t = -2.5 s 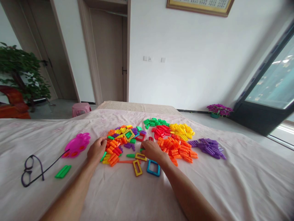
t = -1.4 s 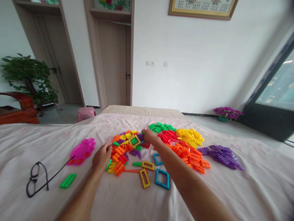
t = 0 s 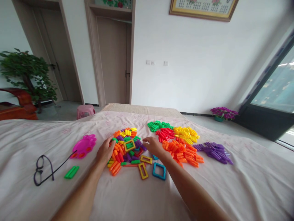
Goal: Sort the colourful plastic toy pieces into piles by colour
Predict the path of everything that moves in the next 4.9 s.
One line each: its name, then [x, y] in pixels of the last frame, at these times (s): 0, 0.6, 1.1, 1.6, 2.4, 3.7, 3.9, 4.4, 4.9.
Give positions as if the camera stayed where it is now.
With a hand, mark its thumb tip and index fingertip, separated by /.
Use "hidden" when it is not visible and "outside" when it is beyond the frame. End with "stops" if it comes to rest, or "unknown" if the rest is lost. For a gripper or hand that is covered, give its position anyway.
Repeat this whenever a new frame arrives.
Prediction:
red rectangular frame tile: hidden hidden hidden [138, 151] [148, 133] stops
yellow square frame tile: [130, 145] [130, 145] [129, 147] [132, 148] [138, 149] stops
orange block: hidden hidden hidden hidden hidden hidden hidden [138, 134] [172, 133]
left hand: [114, 140]/[114, 137] [113, 140]/[114, 136] [127, 149]/[129, 142] [111, 139]/[113, 137] stops
right hand: [143, 143]/[142, 141] [140, 152]/[140, 148] [138, 151]/[141, 149] [143, 145]/[142, 144] [151, 135]/[149, 134] [148, 132]/[146, 130] [139, 135]/[136, 131] [140, 136]/[138, 132] [171, 136]/[168, 130]

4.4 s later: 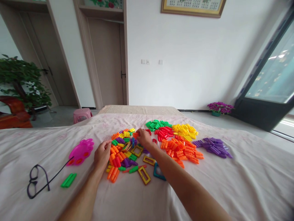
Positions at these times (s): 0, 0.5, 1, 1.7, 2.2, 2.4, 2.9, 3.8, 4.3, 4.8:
orange block: [136, 135] [170, 131] hidden hidden hidden hidden hidden hidden hidden hidden
small green block: hidden hidden hidden hidden [138, 160] [141, 154] [139, 153] [156, 136] hidden hidden
left hand: [110, 144]/[111, 142] [110, 144]/[111, 143] [109, 145]/[111, 142] [109, 145]/[112, 142] [110, 143]/[111, 140] [119, 145]/[121, 143] [129, 149]/[129, 150] [118, 143]/[123, 142] [107, 145]/[108, 141] [108, 145]/[109, 142]
right hand: [138, 137]/[137, 133] [170, 134]/[166, 129] [184, 138]/[183, 138] [139, 163]/[132, 160] [140, 164]/[140, 159] [143, 158]/[139, 150] [141, 157]/[137, 149] [156, 140]/[155, 135] unknown

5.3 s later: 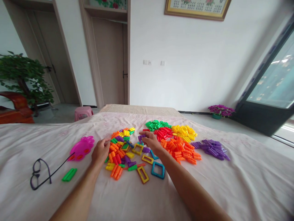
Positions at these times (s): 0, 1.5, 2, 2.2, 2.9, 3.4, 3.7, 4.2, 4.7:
purple block: [142, 139] [198, 138] [198, 138] [198, 138] hidden hidden hidden hidden hidden
purple block: [146, 150] [146, 150] [149, 143] [160, 133] hidden hidden hidden hidden hidden
right hand: [143, 139]/[140, 134] [158, 136]/[155, 135] [149, 145]/[149, 142] [158, 134]/[158, 133] [204, 131]/[202, 127] [193, 140]/[194, 140] [198, 143]/[199, 143] [201, 143]/[200, 142] [140, 153]/[137, 153]

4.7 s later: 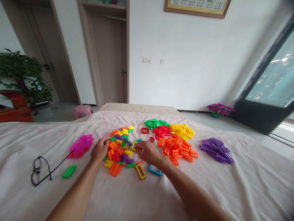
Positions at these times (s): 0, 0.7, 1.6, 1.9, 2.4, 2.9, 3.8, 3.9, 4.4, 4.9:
purple block: [130, 161] [134, 152] hidden hidden hidden hidden hidden hidden hidden hidden
purple block: [125, 157] [125, 157] [125, 157] [125, 157] [126, 157] [141, 143] hidden hidden hidden hidden
right hand: [138, 151]/[135, 151] [135, 153]/[132, 153] [205, 135]/[204, 130] [165, 131]/[161, 128] [127, 160]/[127, 157] [143, 141]/[141, 143] [192, 132]/[194, 130] [176, 130]/[177, 127] [126, 159]/[127, 161] [124, 161]/[125, 158]

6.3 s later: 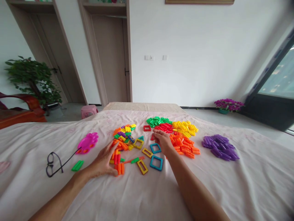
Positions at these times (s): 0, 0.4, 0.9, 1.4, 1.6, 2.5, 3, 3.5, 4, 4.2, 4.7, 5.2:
long green block: [78, 166] [78, 166] [78, 166] [92, 156] [112, 145] [116, 148] stops
orange block: hidden hidden hidden hidden hidden hidden hidden hidden [139, 139] [149, 136] hidden hidden
left hand: [115, 173]/[118, 143] [133, 151]/[123, 136] [106, 147]/[107, 141] [90, 156]/[95, 151] [110, 142]/[110, 137] [112, 142]/[114, 140] stops
right hand: [153, 133]/[154, 131] [146, 144]/[144, 141] [141, 147]/[139, 144] [136, 154]/[137, 148] [135, 155]/[137, 150] [169, 131]/[165, 130] [173, 130]/[169, 127] [137, 150]/[128, 145] [141, 142]/[140, 141] [151, 135]/[149, 131] [167, 131]/[163, 130] [132, 152]/[125, 147]

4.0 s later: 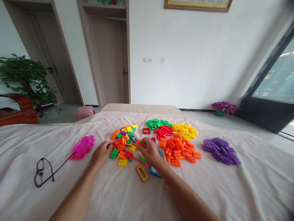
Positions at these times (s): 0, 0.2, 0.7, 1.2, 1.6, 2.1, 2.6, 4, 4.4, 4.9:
orange block: [139, 143] [149, 139] hidden hidden hidden hidden hidden hidden hidden hidden
red block: [129, 155] [129, 155] [129, 155] [132, 152] [134, 150] [137, 147] [164, 129] hidden hidden hidden
orange block: [122, 156] [122, 156] [122, 156] [122, 156] [128, 151] [128, 147] [127, 146] hidden hidden hidden
left hand: [111, 145]/[113, 143] [111, 145]/[113, 143] [111, 145]/[113, 143] [111, 145]/[113, 143] [113, 143]/[115, 140] [127, 150]/[127, 148] [125, 147]/[127, 144] [113, 144]/[114, 141] [120, 147]/[123, 147] [125, 151]/[126, 146]
right hand: [140, 146]/[140, 145] [151, 138]/[149, 134] [167, 134]/[163, 133] [131, 158]/[123, 152] [132, 155]/[127, 151] [135, 150]/[134, 147] [163, 132]/[164, 124] [185, 131]/[183, 130] [152, 141]/[148, 142] [131, 150]/[129, 140]

